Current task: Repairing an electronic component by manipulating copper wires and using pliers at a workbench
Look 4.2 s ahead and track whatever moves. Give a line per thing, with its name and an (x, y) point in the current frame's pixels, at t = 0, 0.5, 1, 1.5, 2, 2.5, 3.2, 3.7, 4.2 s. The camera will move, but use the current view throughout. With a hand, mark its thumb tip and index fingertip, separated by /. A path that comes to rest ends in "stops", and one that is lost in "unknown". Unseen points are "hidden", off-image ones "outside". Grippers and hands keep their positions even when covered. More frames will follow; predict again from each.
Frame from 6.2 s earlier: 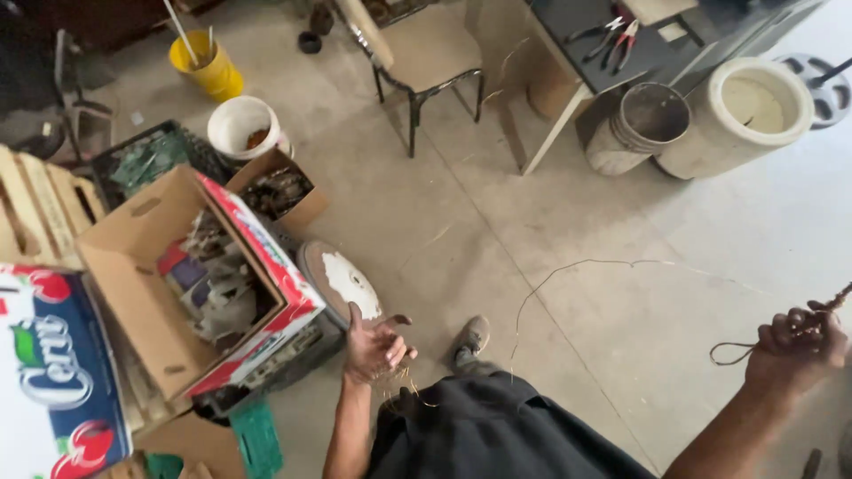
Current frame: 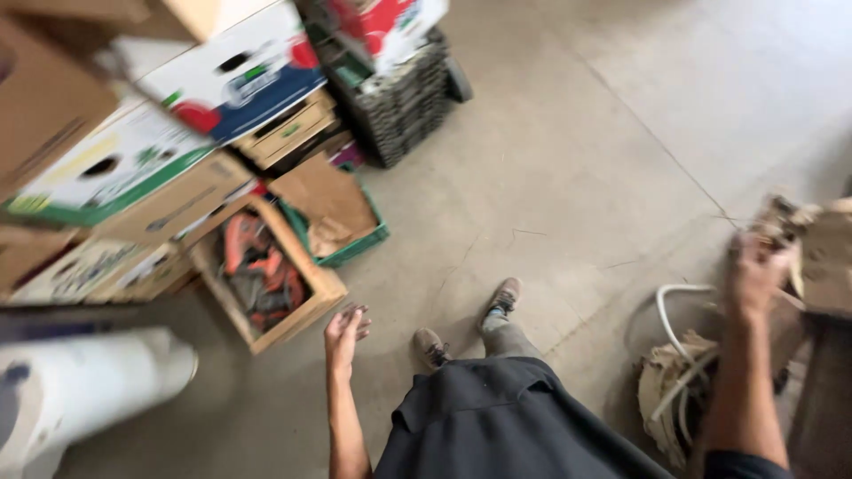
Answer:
twisted copper wire bundle: (764, 239) (637, 187) (670, 200) (714, 34) (654, 17) outside outside outside outside
left hand: (360, 311)/(361, 303) (655, 207)/(650, 179) (691, 163)/(663, 169) (677, 43)/(670, 65) outside outside outside outside outside
right hand: (774, 241)/(774, 224) (626, 224)/(632, 197) (691, 200)/(686, 214) (713, 52)/(707, 80) (682, 7)/(700, 26) outside outside outside outside

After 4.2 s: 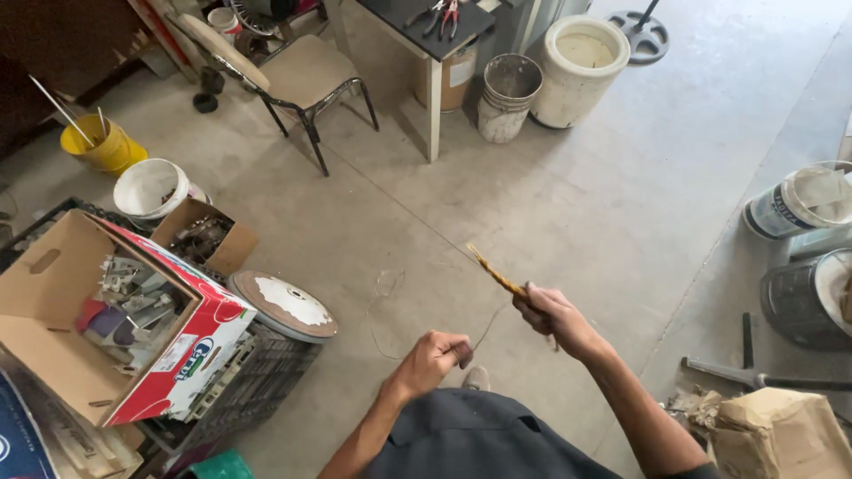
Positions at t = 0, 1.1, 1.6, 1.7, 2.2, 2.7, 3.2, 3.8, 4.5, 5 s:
twisted copper wire bundle: (513, 289) (508, 335) (500, 334) (515, 281) (491, 355) (514, 288) (498, 359) (500, 322) (480, 315) (465, 387)
left hand: (466, 337)/(462, 358) (459, 328)/(460, 345) (463, 323)/(460, 343) (463, 333)/(464, 352) (474, 331)/(467, 344) (470, 332)/(467, 349) (467, 319)/(459, 333) (467, 326)/(463, 346) (470, 333)/(471, 352) (472, 345)/(473, 354)
right hand: (520, 298)/(520, 324) (526, 331)/(536, 354) (521, 339)/(521, 361) (520, 301)/(526, 326) (505, 352)/(516, 367) (518, 298)/(526, 326) (513, 350)/(523, 358) (514, 318)/(528, 342) (496, 315)/(511, 342) (495, 365)/(511, 379)

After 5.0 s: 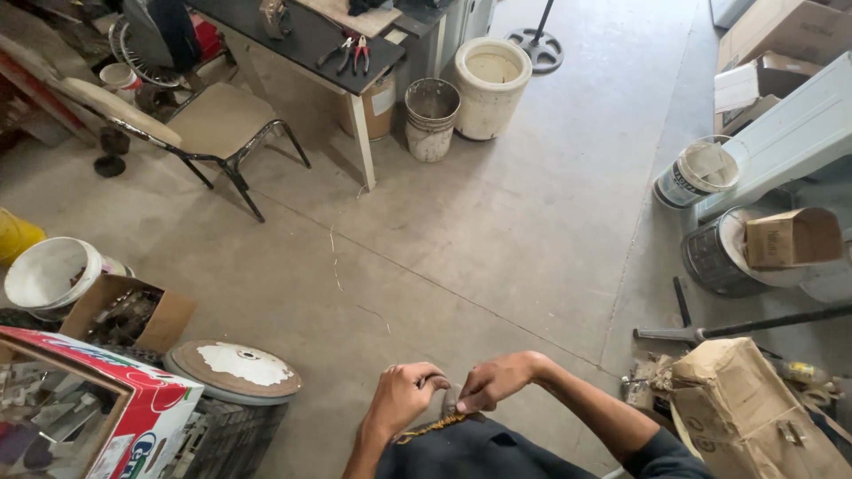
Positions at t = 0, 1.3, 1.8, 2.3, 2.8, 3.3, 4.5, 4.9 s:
twisted copper wire bundle: (442, 423) (573, 252) (635, 256) (643, 265) (555, 286) (468, 319) (472, 298) (479, 298)
left hand: (441, 377)/(444, 386) (383, 384)/(377, 397) (305, 371)/(317, 365) (326, 406)/(333, 406) (302, 364)/(313, 345) (374, 342)/(389, 329) (394, 378)/(398, 370) (365, 354)/(379, 346)
right hand: (467, 394)/(485, 403) (560, 253)/(556, 265) (626, 240)/(623, 253) (644, 245)/(644, 258) (542, 286)/(573, 281) (437, 343)/(425, 329) (447, 308)/(441, 306) (447, 309)/(444, 306)

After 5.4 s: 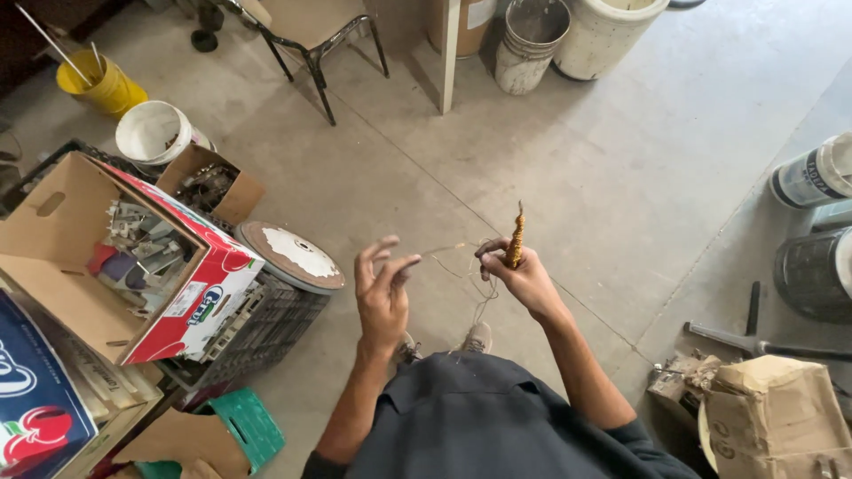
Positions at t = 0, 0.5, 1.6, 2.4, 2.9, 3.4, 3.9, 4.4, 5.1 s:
twisted copper wire bundle: (514, 251) (483, 312) (485, 295) (518, 271) (556, 181) (569, 216) (510, 231) (617, 211) (618, 229)
left hand: (408, 268)/(419, 261) (352, 242)/(375, 240) (413, 266)/(398, 237) (443, 273)/(449, 273) (458, 281)/(463, 281) (444, 259)/(450, 241) (485, 253)/(485, 233) (260, 327)/(261, 350) (280, 318)/(258, 340)
right hand: (483, 258)/(480, 254) (466, 350)/(445, 327) (477, 305)/(474, 293) (487, 277)/(487, 268) (543, 175)/(506, 187) (533, 216)/(520, 226) (509, 239)/(486, 226) (603, 210)/(597, 210) (602, 230)/(597, 233)

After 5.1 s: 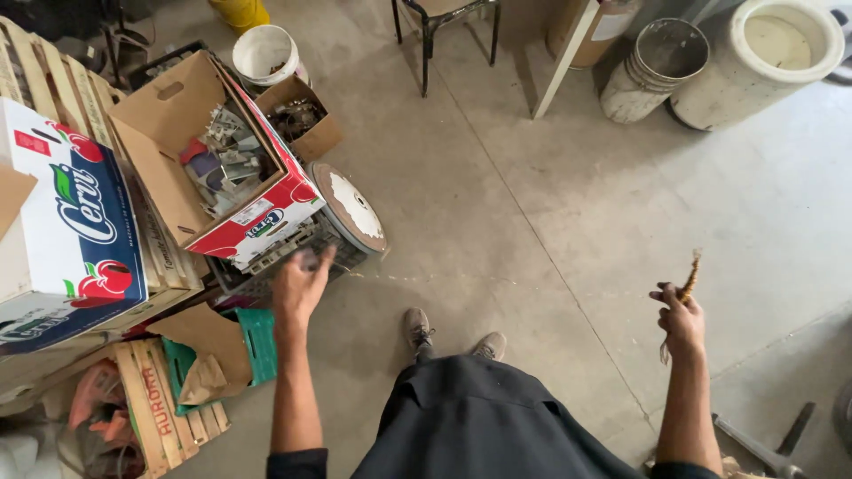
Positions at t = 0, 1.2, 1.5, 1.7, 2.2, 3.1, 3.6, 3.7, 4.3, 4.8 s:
twisted copper wire bundle: (687, 286) (734, 351) (571, 303) (552, 296) (557, 283) (529, 334) (546, 296) (576, 269) (549, 273) (530, 342)
left hand: (335, 248)/(307, 261) (391, 248)/(357, 248) (561, 307)/(567, 268) (562, 311)/(579, 291) (536, 301)/(529, 306) (527, 302)/(518, 308) (529, 295)/(515, 311) (524, 300)/(517, 315) (529, 296)/(514, 313) (518, 295)/(509, 310)
right hand: (669, 281)/(662, 282) (720, 350)/(721, 355) (586, 313)/(588, 299) (574, 303)/(568, 290) (568, 300)/(558, 308) (557, 325)/(555, 338) (559, 317)/(549, 323) (580, 287)/(568, 304) (557, 303)/(554, 315) (556, 330)/(552, 345)

